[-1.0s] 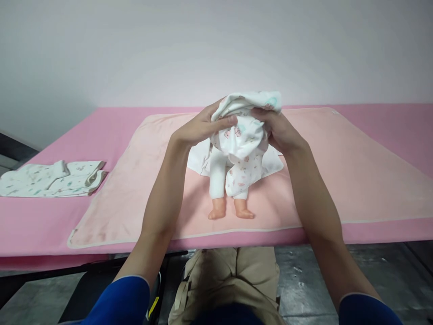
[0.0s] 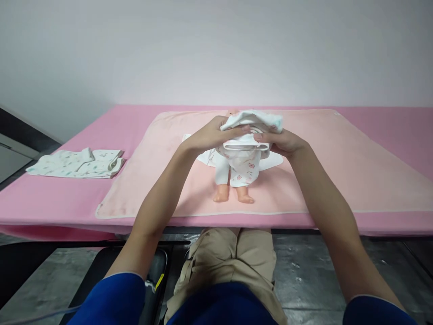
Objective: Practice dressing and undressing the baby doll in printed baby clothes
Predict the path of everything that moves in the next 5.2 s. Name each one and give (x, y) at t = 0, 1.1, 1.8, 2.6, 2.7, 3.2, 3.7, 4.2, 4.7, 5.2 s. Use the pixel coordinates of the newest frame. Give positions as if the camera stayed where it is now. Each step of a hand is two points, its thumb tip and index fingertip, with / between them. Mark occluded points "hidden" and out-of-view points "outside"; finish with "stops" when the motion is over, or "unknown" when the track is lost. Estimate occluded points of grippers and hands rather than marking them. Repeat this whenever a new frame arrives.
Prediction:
white floral baby pants: (246, 144) (238, 190) (226, 200) (233, 178) stops
left hand: (251, 128)/(246, 137) (229, 187)/(227, 183) (216, 195)/(214, 199) (217, 180)/(213, 172) (218, 178)/(215, 168) (235, 166)/(232, 164) (236, 162)/(235, 165) (237, 161)/(232, 167) (239, 165)/(238, 167) (239, 165)/(240, 171)
right hand: (251, 139)/(239, 130) (241, 182)/(243, 180) (225, 194)/(227, 190) (230, 178)/(232, 171) (231, 175)/(235, 169) (245, 163)/(238, 168) (240, 176)/(237, 178) (241, 176)/(234, 168) (242, 178)/(240, 179) (242, 181)/(243, 182)

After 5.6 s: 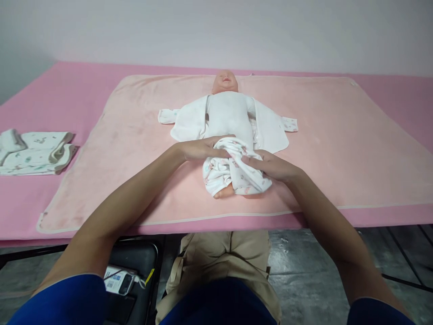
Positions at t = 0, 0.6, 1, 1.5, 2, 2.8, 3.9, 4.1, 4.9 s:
white floral baby pants: (235, 169) (242, 177) (238, 173) (238, 171) (236, 170) (244, 178) (257, 192) (253, 191) (246, 178)
left hand: (236, 161)/(238, 159) (240, 167)/(243, 167) (227, 184)/(231, 176) (221, 181)/(226, 175) (228, 169)/(234, 168) (248, 171)/(252, 164) (252, 188)/(259, 175) (249, 187)/(259, 173) (237, 179)/(240, 166)
right hand: (241, 163)/(242, 170) (246, 149)/(233, 160) (248, 165)/(239, 168) (254, 170)/(234, 165) (254, 180)/(237, 173) (256, 171)/(259, 163) (273, 195)/(273, 191) (270, 192)/(267, 190) (264, 193)/(255, 176)

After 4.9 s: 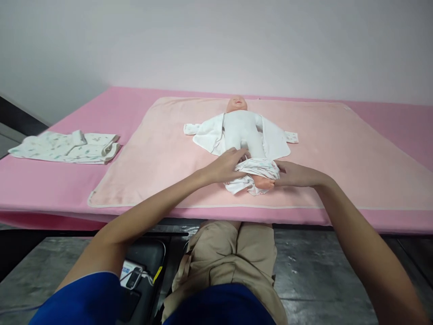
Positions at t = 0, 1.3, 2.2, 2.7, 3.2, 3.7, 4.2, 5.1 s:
white floral baby pants: (254, 173) (241, 160) (239, 155) (238, 152) (233, 152) (234, 153) (240, 152) (241, 151)
left hand: (247, 173)/(250, 163) (225, 131)/(214, 140) (222, 119)/(221, 132) (227, 114)/(220, 127) (230, 116)/(224, 125) (228, 111)/(220, 124) (231, 112)/(223, 126) (237, 111)/(232, 110)
right hand: (269, 185)/(261, 174) (256, 135)/(267, 141) (252, 125)/(251, 137) (246, 115)/(256, 128) (246, 119)/(252, 129) (248, 115)/(256, 129) (251, 113)/(256, 126) (246, 107)/(250, 113)

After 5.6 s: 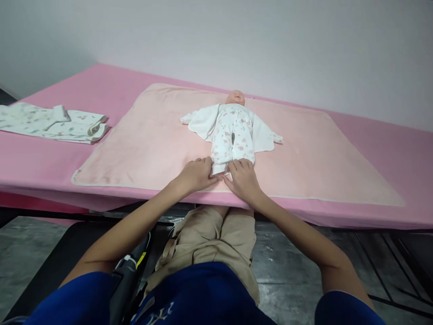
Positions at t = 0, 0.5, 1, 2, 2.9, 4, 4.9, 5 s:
white floral baby pants: (233, 141) (233, 146) (234, 144) (229, 160) stops
left hand: (220, 178)/(210, 171) (203, 175)/(206, 167) (236, 182)/(232, 176) (211, 142)/(207, 145) (214, 145)/(211, 140) (195, 128)/(190, 127) (209, 144)/(209, 142) (209, 147)/(209, 144)
right hand: (224, 176)/(226, 174) (228, 176)/(226, 176) (248, 179)/(251, 176) (251, 151)/(253, 154) (255, 147)/(258, 148) (241, 136)/(245, 131) (249, 152)/(252, 148) (250, 154)/(252, 149)

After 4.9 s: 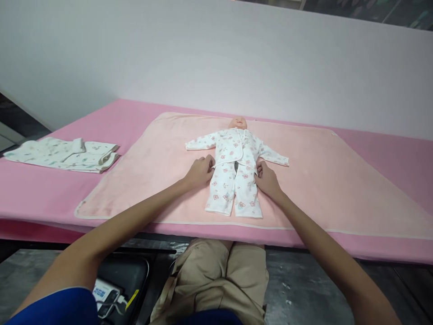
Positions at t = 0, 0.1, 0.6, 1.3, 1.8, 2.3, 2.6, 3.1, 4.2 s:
left hand: (213, 170)/(212, 167) (213, 173)/(212, 170) (233, 168)/(232, 162) (236, 145)/(235, 146) (238, 143)/(233, 146) (239, 144)/(234, 146) (240, 143)/(234, 146) (239, 142)/(232, 146) (239, 135)/(230, 136)
right hand: (255, 176)/(257, 172) (256, 178)/(257, 173) (242, 158)/(246, 160) (241, 145)/(242, 145) (239, 145)/(243, 145) (237, 143)/(241, 144) (236, 144)/(241, 142) (235, 144)/(244, 144) (243, 135)/(243, 135)

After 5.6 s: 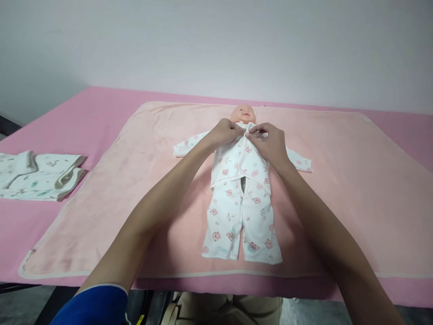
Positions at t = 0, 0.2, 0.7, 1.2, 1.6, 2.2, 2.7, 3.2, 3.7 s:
right hand: (248, 135)/(251, 134) (245, 135)/(251, 135) (246, 134)/(250, 137) (246, 132)/(252, 135) (247, 179)/(249, 167) (243, 163)/(247, 159) (250, 125)/(252, 124) (245, 123)/(249, 123) (246, 129)/(248, 126)

